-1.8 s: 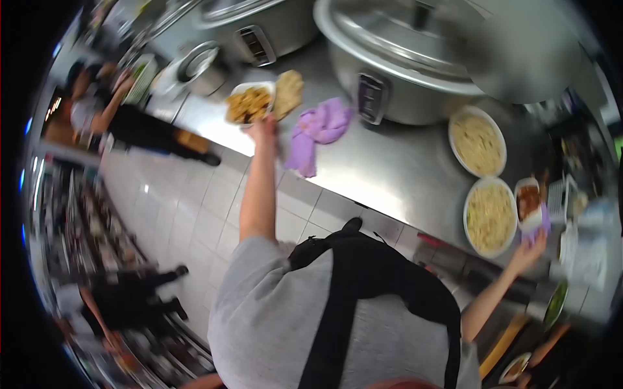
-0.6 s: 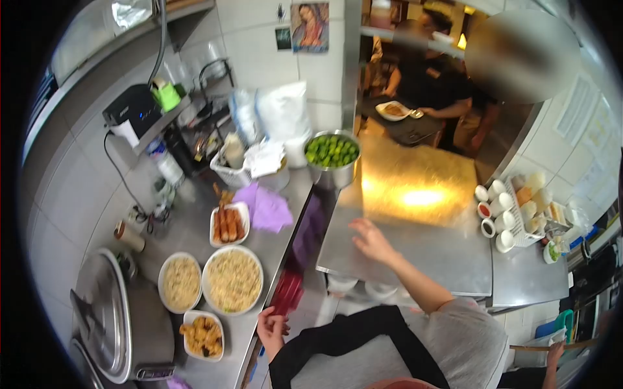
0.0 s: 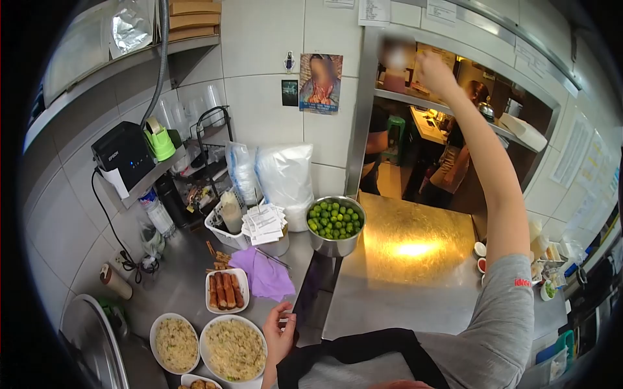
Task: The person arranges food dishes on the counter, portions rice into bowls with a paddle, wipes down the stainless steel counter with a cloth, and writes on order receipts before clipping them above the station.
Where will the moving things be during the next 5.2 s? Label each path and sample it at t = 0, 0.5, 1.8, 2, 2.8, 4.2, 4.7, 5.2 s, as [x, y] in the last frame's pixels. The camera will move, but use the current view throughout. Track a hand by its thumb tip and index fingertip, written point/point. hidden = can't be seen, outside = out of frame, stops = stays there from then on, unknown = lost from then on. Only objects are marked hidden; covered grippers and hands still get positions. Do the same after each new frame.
left hand: [294, 316]/[288, 304] [280, 301]/[275, 290] [383, 287]/[382, 258] [374, 273]/[350, 231] [303, 282]/[312, 270] [315, 297]/[297, 283] unknown
right hand: [420, 69]/[418, 59] [385, 35]/[389, 19] [414, 256]/[409, 272] [400, 263]/[393, 238] [343, 284]/[333, 248] [402, 15]/[411, 1] unknown

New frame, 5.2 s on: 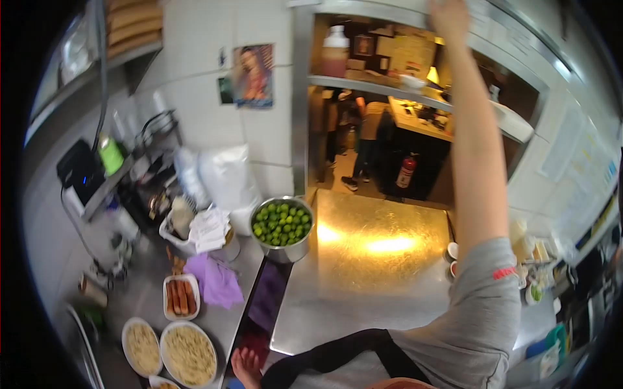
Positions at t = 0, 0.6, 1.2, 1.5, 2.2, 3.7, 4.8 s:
white paper order receipt: hidden hidden hidden hidden [321, 325] [280, 325] [287, 327]
left hand: [237, 354]/[238, 347] [241, 346]/[239, 339] [211, 373]/[213, 363] unknown
right hand: [435, 2]/outside outside outside unknown

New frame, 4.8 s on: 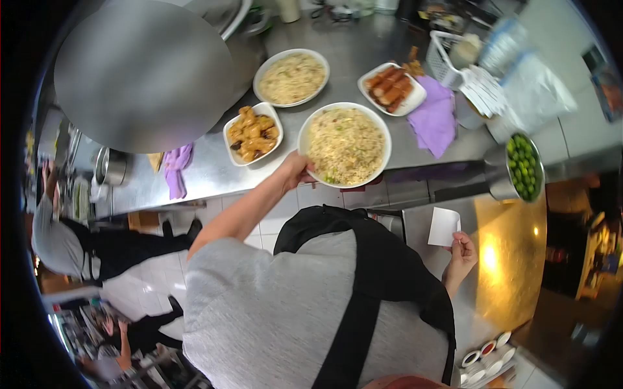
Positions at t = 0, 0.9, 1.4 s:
large white bowl of fried rice: [344, 145] [506, 275] [506, 275]
white paper order receipt: [444, 227] [494, 288] [383, 218]
left hand: [311, 169]/[315, 157] [479, 256]/[470, 256] [378, 230]/[380, 205]
right hand: [456, 240]/[455, 235] [460, 306]/[479, 299] [389, 223]/[412, 195]

